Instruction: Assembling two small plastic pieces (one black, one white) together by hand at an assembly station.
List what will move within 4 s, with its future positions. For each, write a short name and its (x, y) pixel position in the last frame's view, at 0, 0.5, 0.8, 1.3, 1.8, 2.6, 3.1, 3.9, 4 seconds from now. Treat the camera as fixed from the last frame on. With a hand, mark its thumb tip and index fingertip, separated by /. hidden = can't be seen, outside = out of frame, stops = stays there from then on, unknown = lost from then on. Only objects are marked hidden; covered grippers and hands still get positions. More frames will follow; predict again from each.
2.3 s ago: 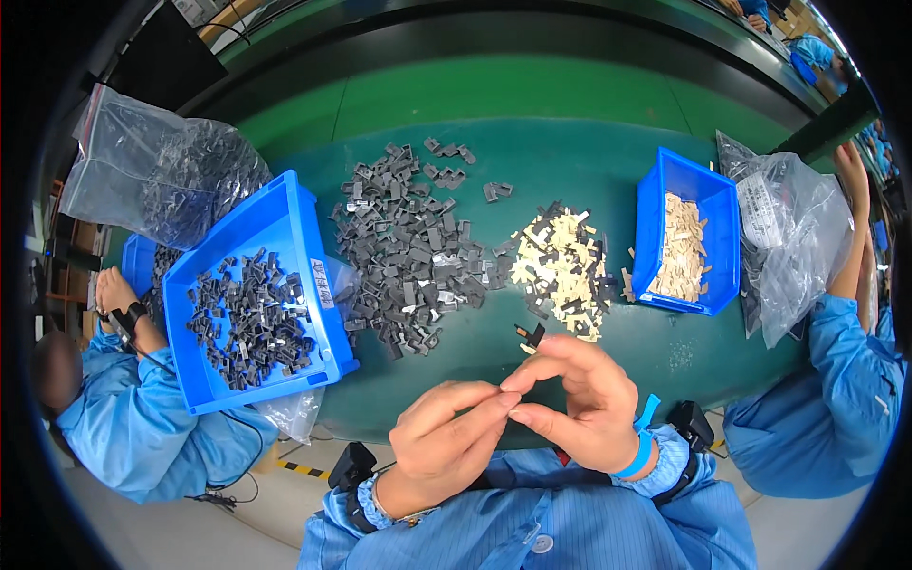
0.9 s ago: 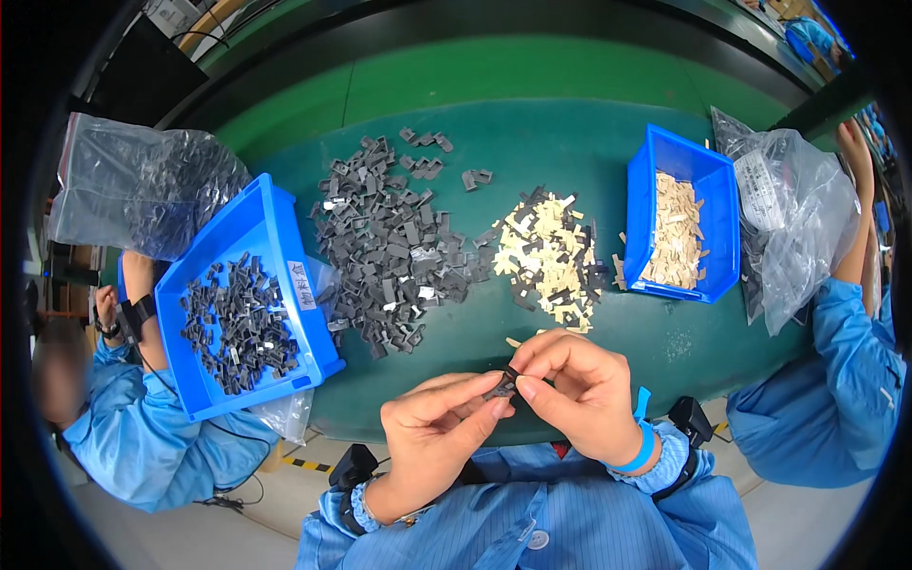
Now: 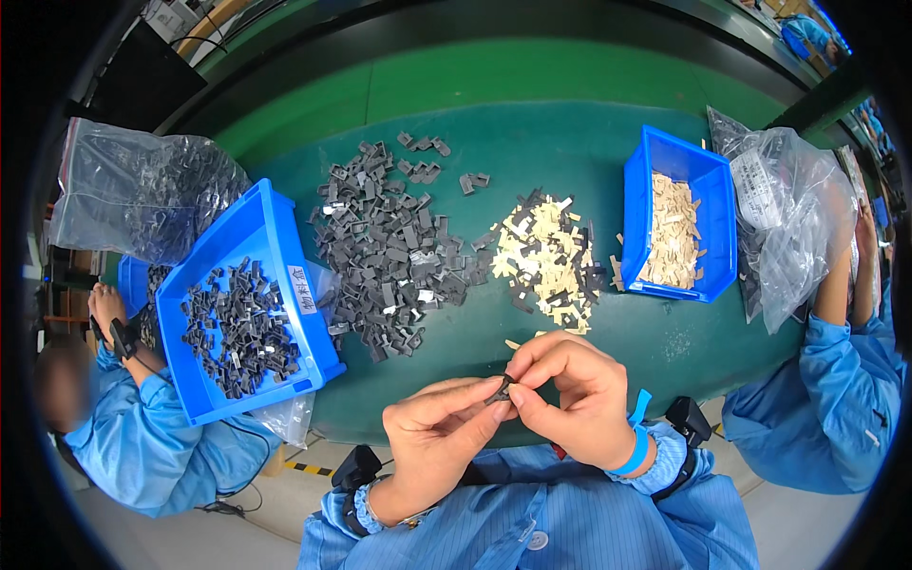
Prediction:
small black plastic housing: (500, 393) (499, 399) (503, 411) (507, 405) (448, 447) hidden hidden hidden hidden
thin black adhesive strip: hidden hidden hidden hidden hidden hidden hidden (518, 357) (515, 389)
left hand: (498, 411)/(498, 378) (496, 417)/(497, 382) (501, 426)/(511, 387) (502, 420)/(511, 384) (414, 454)/(430, 438) (445, 405)/(452, 380) (471, 379)/(478, 357) (468, 366)/(478, 336) (463, 368)/(494, 346)
right hand: (509, 394)/(524, 386) (521, 396)/(518, 394) (522, 408)/(525, 408) (518, 395)/(520, 404) (520, 415)/(544, 394) (540, 326)/(543, 319) (542, 331)/(536, 313) (531, 364)/(538, 350) (528, 397)/(537, 379)

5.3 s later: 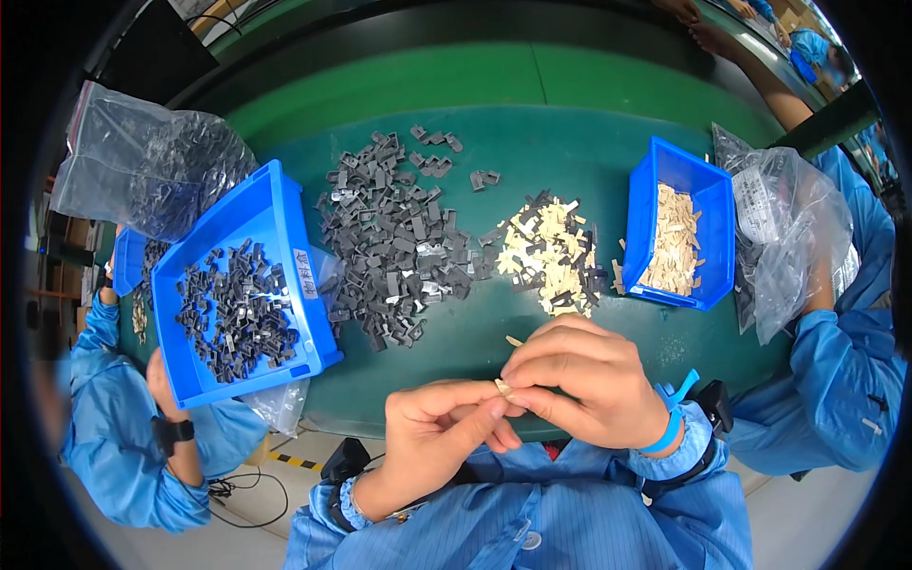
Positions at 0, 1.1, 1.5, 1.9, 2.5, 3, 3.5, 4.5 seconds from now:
thin black adhesive strip: (503, 388) (492, 376) (483, 378) (480, 372) (498, 358) (503, 413) (527, 416) (490, 435)
cream backing paper strip: (503, 388) (499, 388) (484, 396) (488, 391) hidden hidden hidden hidden
left hand: (501, 407)/(516, 394) (484, 393)/(496, 377) (475, 388)/(476, 367) (478, 388)/(484, 371) (482, 374)/(480, 358) (488, 432)/(502, 429) (513, 440)/(523, 436) (482, 446)/(500, 453)
right hand: (516, 400)/(520, 382) (511, 389)/(502, 383) (500, 390)/(489, 385) (497, 384)/(486, 377) (704, 258)/(700, 259) (647, 314)/(651, 306) (546, 418)/(544, 401) (508, 428)/(509, 418)

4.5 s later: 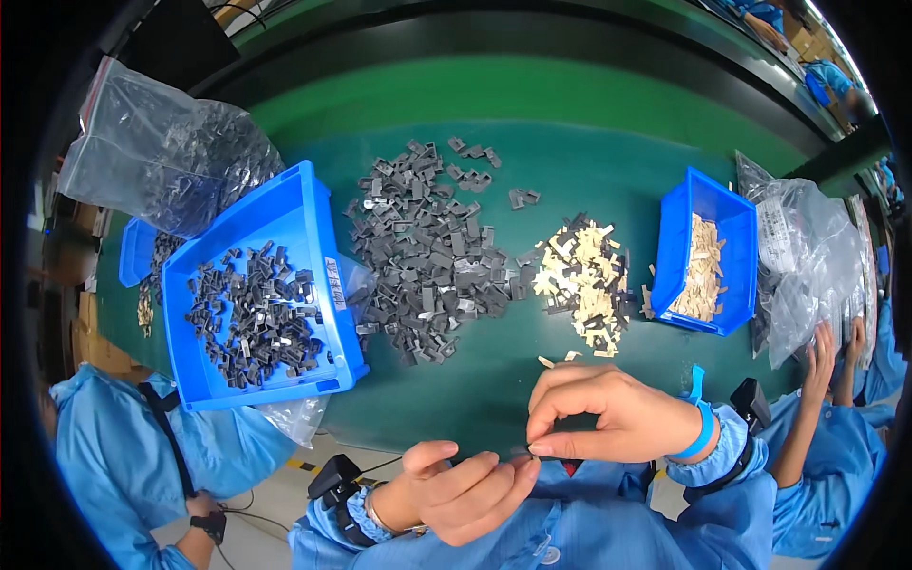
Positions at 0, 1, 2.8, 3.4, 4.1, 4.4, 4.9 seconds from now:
small black plastic housing: hidden hidden (517, 411) (519, 412) (520, 420) (529, 415) (513, 447)
thin black adhesive strip: (522, 453) (548, 360) (531, 393) (530, 398) hidden hidden hidden
left hand: (510, 463)/(530, 470) (452, 346)/(453, 335) (516, 429)/(520, 392) (512, 432)/(515, 404) (522, 430)/(525, 385) (523, 428)/(536, 393) (476, 455)/(498, 429)
right hand: (542, 446)/(542, 436) (554, 369)/(562, 355) (534, 414)/(539, 404) (529, 409)/(545, 395) (530, 419)/(545, 417) (543, 405)/(543, 407) (536, 432)/(564, 408)

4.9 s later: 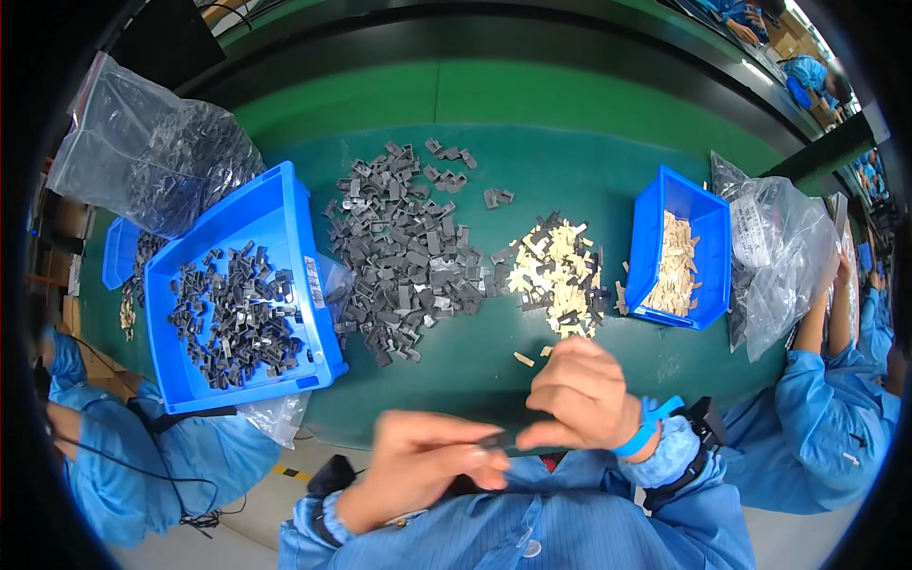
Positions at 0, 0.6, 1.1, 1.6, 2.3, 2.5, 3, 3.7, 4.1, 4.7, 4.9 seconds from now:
thin black adhesive strip: hidden hidden hidden (510, 375) (513, 403) (512, 401) (506, 404) (498, 386) stops
left hand: (456, 450)/(478, 424) (326, 386)/(320, 353) (482, 396)/(496, 371) (487, 371)/(534, 370) (497, 414)/(507, 392) (504, 412)/(515, 398) (498, 418)/(510, 398) (484, 398)/(497, 392) (492, 403)/(502, 391) (486, 403)/(488, 382) (488, 406)/(491, 386)
right hand: (516, 427)/(543, 403) (549, 311)/(549, 302) (543, 306)/(547, 302) (521, 380)/(523, 364) (522, 404)/(523, 394) (525, 397)/(524, 390) (519, 413)/(511, 391) (526, 391)/(516, 382) (519, 394)/(518, 384) (505, 401)/(499, 394) (503, 402)/(498, 393)

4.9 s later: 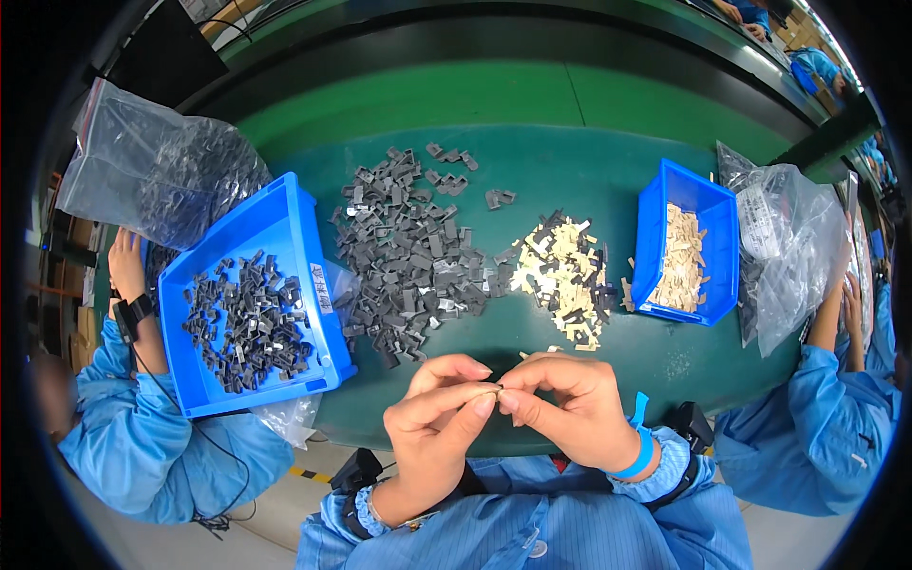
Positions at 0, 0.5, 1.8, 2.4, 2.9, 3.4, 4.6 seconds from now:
small black plastic housing: hidden hidden hidden hidden (525, 359) (540, 377) (481, 393)
thin black adhesive strip: (496, 389) (440, 399) (527, 370) (551, 364) (573, 357) (549, 373) (490, 380)
cream backing paper strip: (503, 399) (697, 265) hidden hidden hidden hidden hidden
left hand: (489, 405)/(492, 386) (439, 413)/(437, 395) (490, 392)/(473, 353) (485, 311)/(479, 311) (513, 380)/(520, 354) (515, 377)/(535, 370) (480, 410)/(478, 371)
right hand: (505, 401)/(501, 392) (702, 283)/(705, 281) (542, 369)/(549, 363) (558, 330)/(564, 326) (570, 364)/(585, 354) (542, 400)/(559, 370) (505, 392)/(502, 380)

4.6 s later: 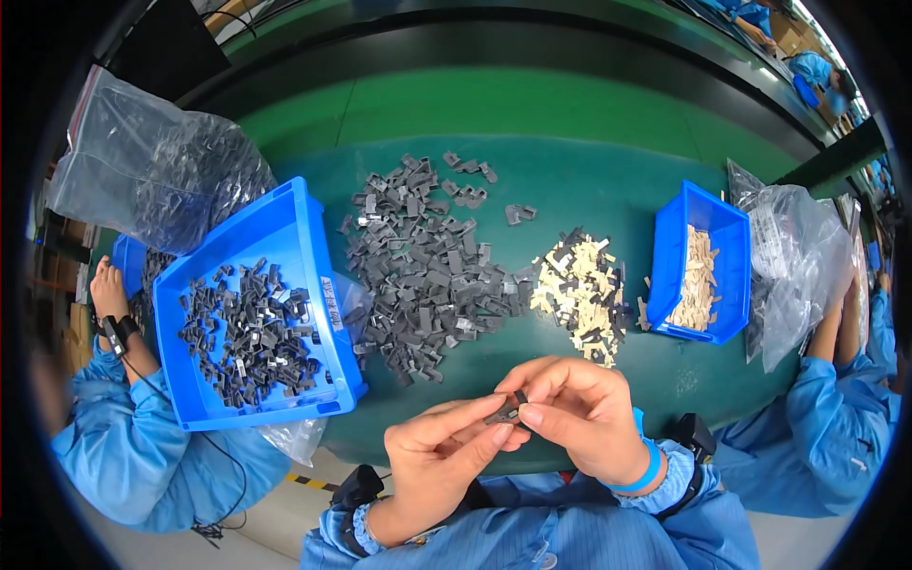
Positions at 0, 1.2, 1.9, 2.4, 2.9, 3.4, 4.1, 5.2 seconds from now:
small black plastic housing: (503, 415) (505, 416) (505, 420) (503, 418) (503, 424) (509, 439) (507, 457) hidden
left hand: (501, 431)/(502, 393) (504, 435)/(506, 399) (506, 436)/(508, 402) (500, 436)/(500, 404) (500, 439)/(505, 403) (512, 445)/(515, 393) (482, 466)/(491, 459) (465, 438)/(473, 424)
right hand: (529, 414)/(527, 402) (523, 415)/(525, 407) (522, 417)/(527, 408) (511, 421)/(520, 403) (526, 424)/(524, 422) (511, 434)/(524, 437) (514, 461)/(533, 442) (580, 382)/(582, 371)

